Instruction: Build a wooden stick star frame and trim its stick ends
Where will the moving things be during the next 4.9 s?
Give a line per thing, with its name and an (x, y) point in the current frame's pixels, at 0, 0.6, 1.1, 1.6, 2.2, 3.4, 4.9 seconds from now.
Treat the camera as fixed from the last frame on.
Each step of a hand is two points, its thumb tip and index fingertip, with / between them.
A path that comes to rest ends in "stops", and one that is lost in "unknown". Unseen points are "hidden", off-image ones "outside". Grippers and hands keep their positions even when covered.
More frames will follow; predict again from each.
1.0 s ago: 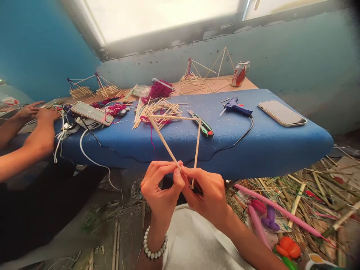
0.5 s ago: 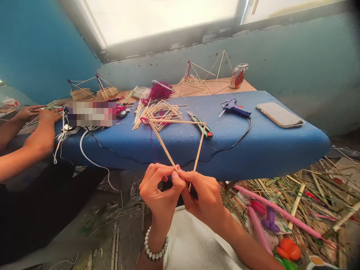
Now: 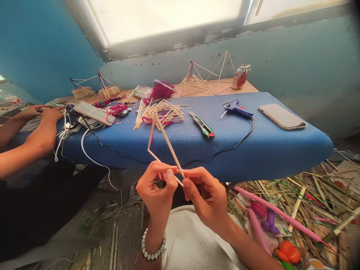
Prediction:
wooden stick triangle: (163, 149) (236, 119) (197, 91) (199, 104) stops
wooden stick star frame: (163, 114) (163, 114) (163, 114) (163, 114) (158, 116) (161, 130) (156, 122)
left hand: (168, 170)/(174, 175) (128, 173)/(124, 170) unknown
right hand: (183, 182)/(179, 177) (247, 143)/(242, 142) (203, 104)/(204, 99) (204, 106)/(206, 100) (164, 121)/(164, 118) (170, 129)/(171, 132) (150, 133)/(139, 135)

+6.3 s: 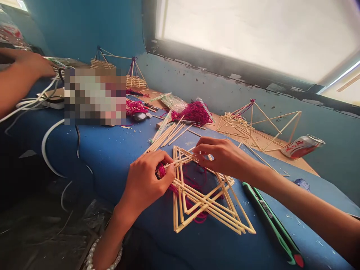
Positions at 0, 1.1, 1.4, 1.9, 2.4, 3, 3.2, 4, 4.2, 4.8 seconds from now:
wooden stick star frame: (202, 191) (201, 190) (201, 192) (203, 193) (203, 195) (212, 198) (205, 195) (205, 191) (205, 194) (209, 193)
left hand: (170, 164)/(170, 168) (168, 167)/(169, 170) (168, 166)/(168, 170) (169, 165)/(168, 170) (171, 165)/(168, 171) (178, 176)/(175, 174) (179, 179)/(176, 176) stops
right hand: (197, 155)/(193, 158) (197, 154)/(195, 158) (196, 152)/(191, 155) (176, 165)/(175, 167) (175, 168)/(179, 168) (184, 169)/(183, 171) (179, 174)/(184, 173) (177, 174)/(177, 160) (174, 175)/(174, 161) (179, 166)/(182, 157)

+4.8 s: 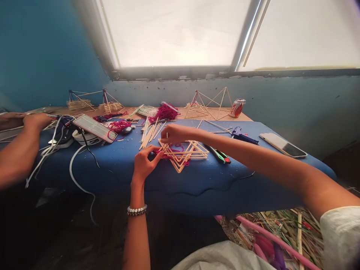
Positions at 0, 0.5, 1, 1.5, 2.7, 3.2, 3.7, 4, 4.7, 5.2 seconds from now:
wooden stick star frame: (182, 153) (182, 153) (183, 152) (182, 151) (187, 151) (182, 152) (181, 155) (181, 154) (177, 146) (177, 146)
left hand: (163, 152)/(162, 151) (163, 152)/(162, 152) (163, 152)/(162, 151) (163, 152)/(162, 151) (166, 151)/(162, 152) (162, 148)/(160, 152) (160, 148)/(159, 153) (160, 148)/(157, 150) (156, 144)/(158, 146) (166, 137)/(162, 135)
right hand: (162, 147)/(163, 142) (164, 146)/(165, 146) (164, 147)/(163, 148) (167, 144)/(165, 149) (163, 153)/(159, 150) (163, 151)/(162, 148) (163, 148)/(165, 147) (161, 149)/(162, 146) (209, 132)/(208, 134) (198, 101)/(193, 102)

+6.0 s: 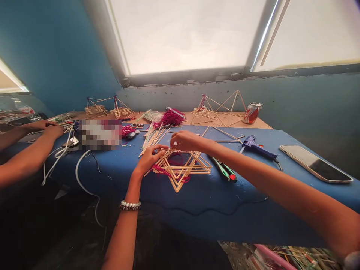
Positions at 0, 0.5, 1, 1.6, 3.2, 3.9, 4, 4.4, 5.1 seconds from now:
left hand: (166, 149)/(169, 149) (170, 153)/(170, 150) (170, 153)/(170, 150) (170, 153)/(170, 150) (169, 154)/(159, 149) (170, 154)/(161, 150) stops
right hand: (170, 151)/(170, 146) (169, 153)/(170, 148) (174, 146)/(175, 150) (173, 147)/(175, 150) (167, 154)/(167, 150) (168, 153)/(167, 148) (166, 152)/(166, 148) (162, 152)/(162, 149) (163, 154)/(163, 150)

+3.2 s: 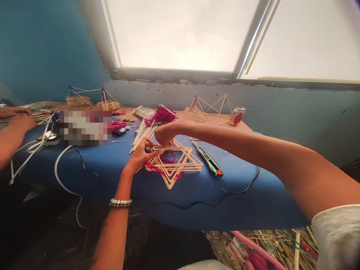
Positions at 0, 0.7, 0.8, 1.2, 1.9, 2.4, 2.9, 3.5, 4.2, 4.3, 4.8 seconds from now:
left hand: (161, 151)/(151, 146) (162, 151)/(153, 147) (162, 151)/(154, 146) (162, 151)/(154, 146) (161, 151)/(154, 147) (161, 151)/(157, 149) (162, 151)/(163, 151) stops
right hand: (159, 151)/(158, 147) (159, 150)/(158, 146) (158, 149)/(157, 145) (153, 149)/(153, 146) (155, 152)/(154, 148) (155, 150)/(158, 146) (158, 139)/(157, 142) (163, 148)/(170, 147) (167, 146)/(167, 150) stops

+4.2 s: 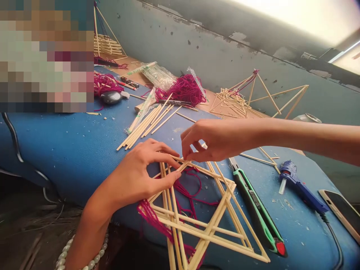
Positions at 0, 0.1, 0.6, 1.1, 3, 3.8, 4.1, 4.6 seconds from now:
wooden stick star frame: (194, 206) (195, 207) (196, 210) (197, 213) (197, 205) (196, 204) (198, 206) (195, 201)
left hand: (183, 173)/(185, 173) (183, 173)/(185, 173) (186, 178)/(184, 173) (187, 179)/(183, 174) (185, 180)/(183, 170) (187, 183)/(184, 174) (184, 181)/(180, 174) (188, 173)/(178, 165)
right hand: (191, 156)/(187, 162) (193, 155)/(188, 162) (194, 162)/(196, 167) (194, 180)/(205, 165) unknown

